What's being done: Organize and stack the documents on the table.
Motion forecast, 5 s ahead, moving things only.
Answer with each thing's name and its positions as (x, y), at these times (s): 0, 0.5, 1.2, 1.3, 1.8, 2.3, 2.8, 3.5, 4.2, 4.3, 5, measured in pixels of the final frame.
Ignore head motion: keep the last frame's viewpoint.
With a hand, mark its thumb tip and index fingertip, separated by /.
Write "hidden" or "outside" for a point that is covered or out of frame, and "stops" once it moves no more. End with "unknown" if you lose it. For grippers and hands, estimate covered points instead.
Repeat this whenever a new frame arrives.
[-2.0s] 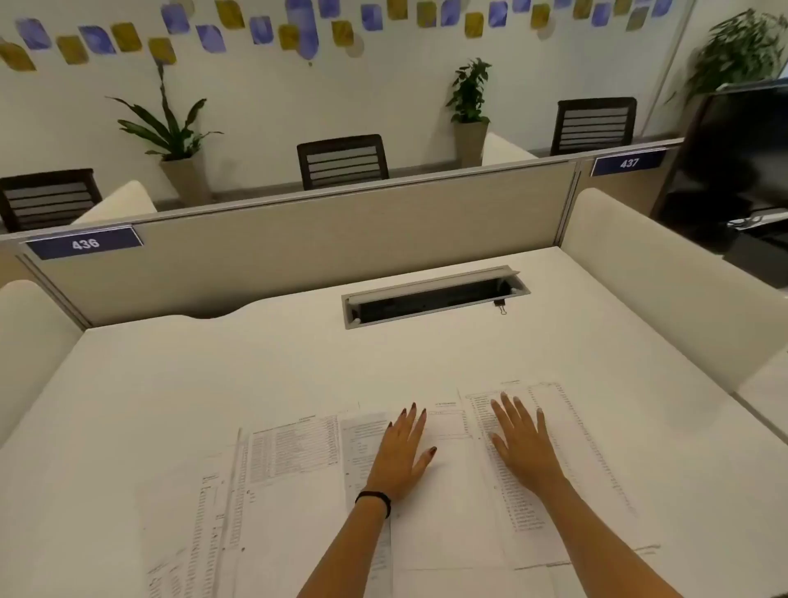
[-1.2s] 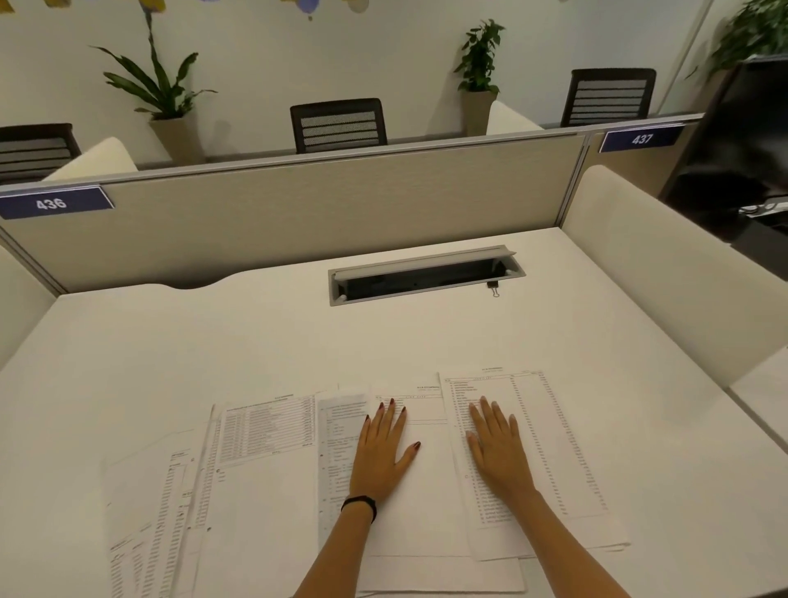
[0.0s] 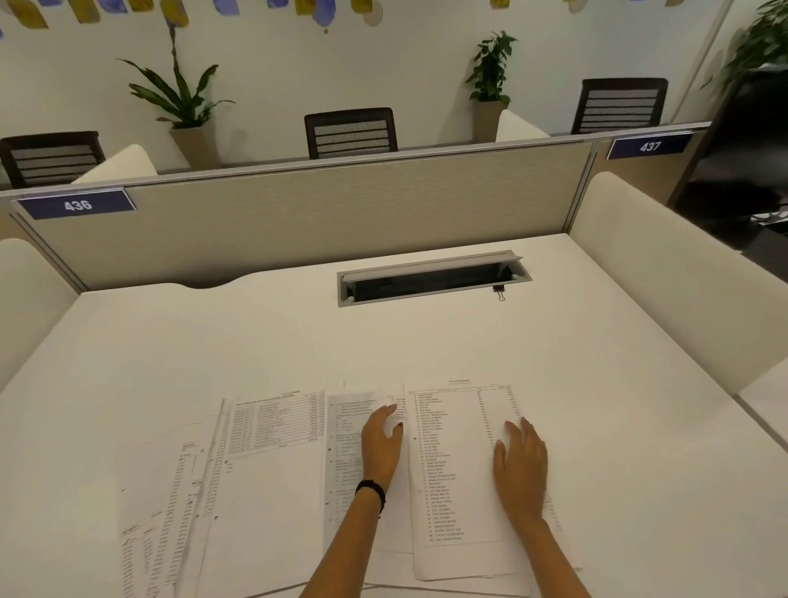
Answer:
stack of printed documents: (478, 476) (467, 479) (450, 470) (451, 469) (461, 412) (477, 365) (482, 388) (478, 435) (472, 490) (465, 490) (446, 495)
left hand: (400, 424)/(395, 406) (397, 437)/(384, 420) (413, 417)/(396, 408) (413, 413)/(400, 405) (412, 361)/(410, 358) (414, 348)/(414, 342) (425, 366)/(418, 353) (422, 384)/(405, 353) (382, 450)/(372, 428) (387, 448)/(376, 426) (394, 445)/(389, 436)
right hand: (503, 444)/(509, 430) (503, 453)/(508, 434) (488, 456)/(495, 431) (488, 451)/(496, 426) (519, 400)/(526, 385) (531, 374)/(534, 368) (525, 387)/(540, 367) (529, 404)/(535, 392) (528, 464)/(543, 441) (516, 463)/(532, 437) (487, 475)/(497, 441)

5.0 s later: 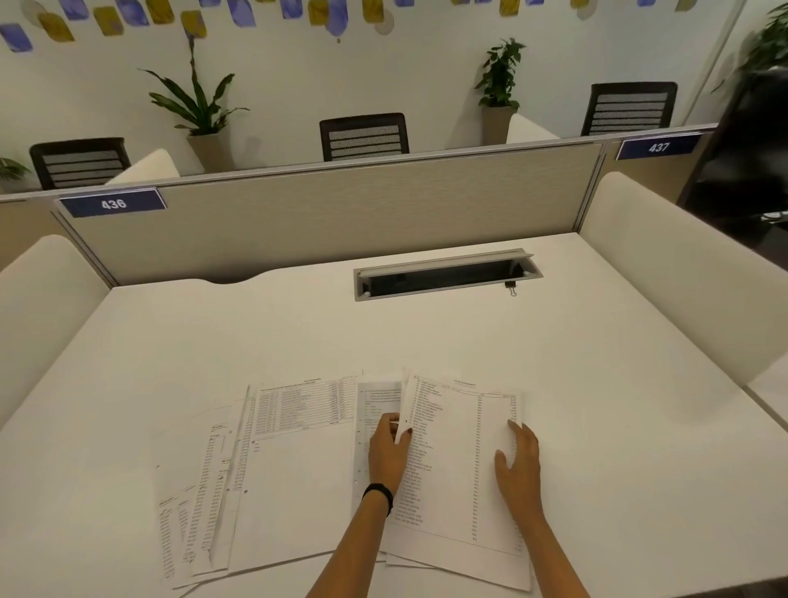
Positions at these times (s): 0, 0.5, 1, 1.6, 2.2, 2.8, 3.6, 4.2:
stack of printed documents: (462, 475) (461, 421) (474, 344) (470, 367) (470, 384) (466, 385) (463, 383) (467, 462)
printed sheets with grey text blocks: (374, 404) (374, 404) (374, 404) (374, 404) (374, 404) (374, 404) (374, 404) (389, 473)
left hand: (412, 427)/(407, 418) (409, 383)/(405, 369) (400, 342)/(390, 323) (415, 353)/(393, 332) (394, 304)/(384, 298) (412, 348)/(408, 337) (414, 374)/(406, 358) (370, 434)/(354, 418)
right hand: (501, 456)/(510, 425) (504, 427)/(521, 408) (525, 366)/(526, 356) (517, 372)/(518, 363) (515, 377)/(520, 369) (500, 384)/(510, 372) (495, 391)/(501, 383) (506, 429)/(511, 413)

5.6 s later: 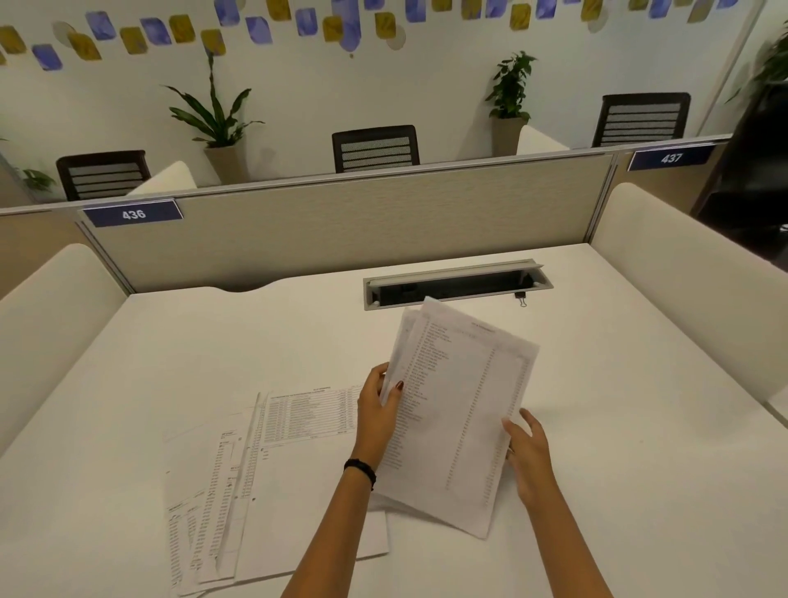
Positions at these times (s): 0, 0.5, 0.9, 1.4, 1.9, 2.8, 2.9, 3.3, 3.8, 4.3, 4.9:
stack of printed documents: (453, 413) (457, 378) (465, 367) (474, 383) (463, 381) (422, 433) (414, 445) (380, 483) (368, 482) (359, 477) (356, 469)
printed sheets with short table: (308, 476) (308, 476) (308, 476) (308, 476) (308, 476) (308, 476) (308, 476) (294, 480) (292, 481) hidden hidden
left hand: (401, 378)/(396, 364) (404, 353)/(395, 339) (412, 346)/(402, 335) (410, 301)/(406, 307) (408, 354)/(404, 341) (365, 405)/(357, 385) (355, 416)/(352, 401) (278, 458)/(256, 448) (274, 453)/(263, 446) (301, 449)/(293, 433) (309, 448)/(301, 425)
right hand: (502, 419)/(517, 407) (507, 375)/(510, 363) (516, 367)/(518, 354) (515, 379)/(519, 369) (512, 372)/(511, 373) (468, 404)/(472, 392) (457, 416)/(464, 401) (426, 458)/(436, 439) (415, 457)/(431, 433) (404, 457)/(420, 430) (407, 459)/(417, 430)

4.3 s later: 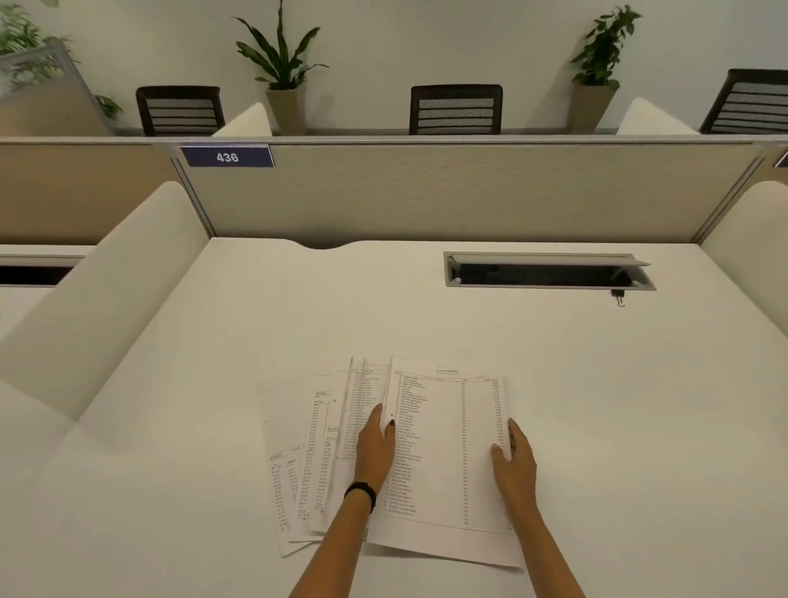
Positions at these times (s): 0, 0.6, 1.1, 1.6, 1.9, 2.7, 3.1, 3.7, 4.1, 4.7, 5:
stack of printed documents: (448, 459) (446, 450) (463, 422) (482, 340) (480, 372) (485, 378) (483, 389) (459, 435) (463, 458) (456, 458) (451, 459)
printed sheets with long lists: (355, 438) (355, 438) (355, 438) (355, 438) (355, 438) (355, 438) (355, 438) (355, 438) (355, 438) (381, 462) (378, 461)
left hand: (392, 422)/(381, 403) (403, 422)/(393, 397) (420, 393)/(412, 373) (421, 349)/(408, 336) (434, 362)/(415, 342) (435, 371)/(421, 354) (434, 373)/(416, 348) (415, 392)/(400, 368) (377, 412)/(370, 396) (350, 426)/(331, 412) (352, 423)/(329, 411)
right hand: (496, 447)/(512, 423) (498, 449)/(509, 421) (510, 428)/(518, 410) (532, 378)/(532, 370) (529, 385)/(530, 375) (536, 390)/(536, 383) (538, 388)/(539, 379) (506, 423)/(515, 405) (509, 444)/(519, 426) (503, 447)/(516, 426) (498, 447)/(511, 425)

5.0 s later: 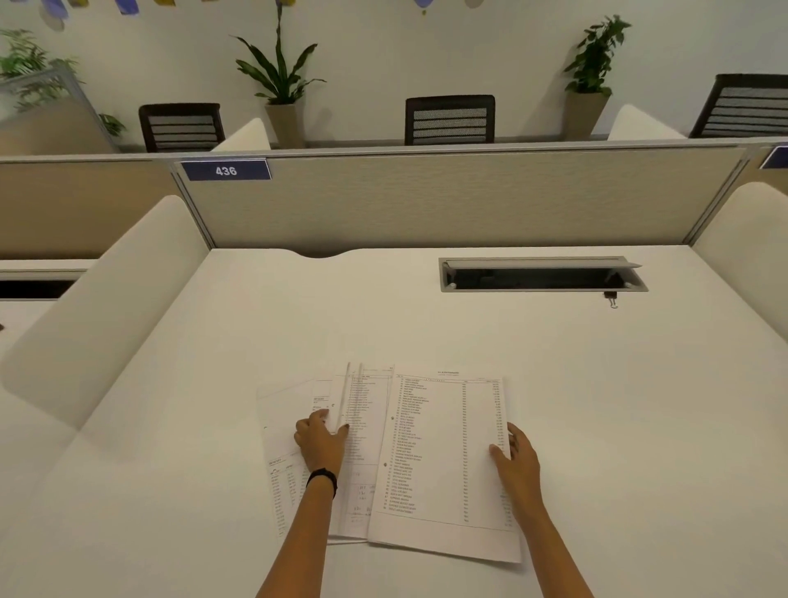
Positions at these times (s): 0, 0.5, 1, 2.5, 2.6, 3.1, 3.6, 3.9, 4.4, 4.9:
stack of printed documents: (447, 461) (445, 460) (432, 455) (447, 382) (450, 367) (454, 369) (453, 378) (455, 379) (455, 377) (453, 418)
printed sheets with long lists: (362, 451) (360, 448) (365, 425) hidden hidden hidden hidden hidden hidden hidden
left hand: (349, 428)/(326, 415) (339, 419)/(332, 406) (362, 413)/(365, 406) (399, 370)/(396, 355) (399, 363)/(393, 345) (404, 353)/(391, 335) (402, 360)/(389, 345) (400, 367)/(391, 355) (395, 390)/(396, 378) (399, 402)/(386, 377)
right hand: (493, 448)/(506, 426) (495, 451)/(505, 425) (482, 445)/(497, 422) (494, 404)/(494, 389) (499, 393)/(499, 381) (507, 376)/(504, 360) (505, 375)/(504, 363) (500, 382)/(501, 371) (498, 396)/(494, 393) (500, 404)/(498, 399)

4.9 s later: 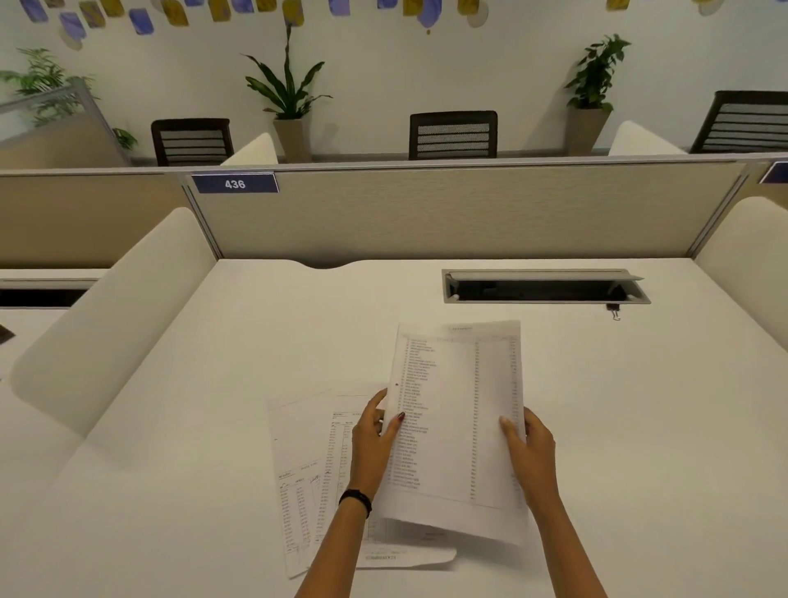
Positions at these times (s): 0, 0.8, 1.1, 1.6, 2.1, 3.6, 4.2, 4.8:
stack of printed documents: (456, 429) (455, 472) (443, 473) (424, 478) (421, 479) (453, 374) (454, 389) (456, 391)
printed sheets with number columns: (332, 475) (347, 477) (345, 477) (360, 480) hidden hidden hidden hidden
left hand: (402, 412)/(390, 387) (313, 453)/(300, 436) (313, 449)/(297, 435) (370, 438)/(357, 419) (376, 436)/(358, 417) (404, 358)/(398, 344) (408, 360)/(391, 337) (404, 367)/(393, 349)
right hand: (503, 415)/(500, 410) (509, 459)/(514, 438) (493, 460)/(503, 435) (465, 461)/(484, 434) (466, 464)/(484, 434) (504, 376)/(503, 363) (499, 384)/(500, 375) (501, 385)/(501, 380)

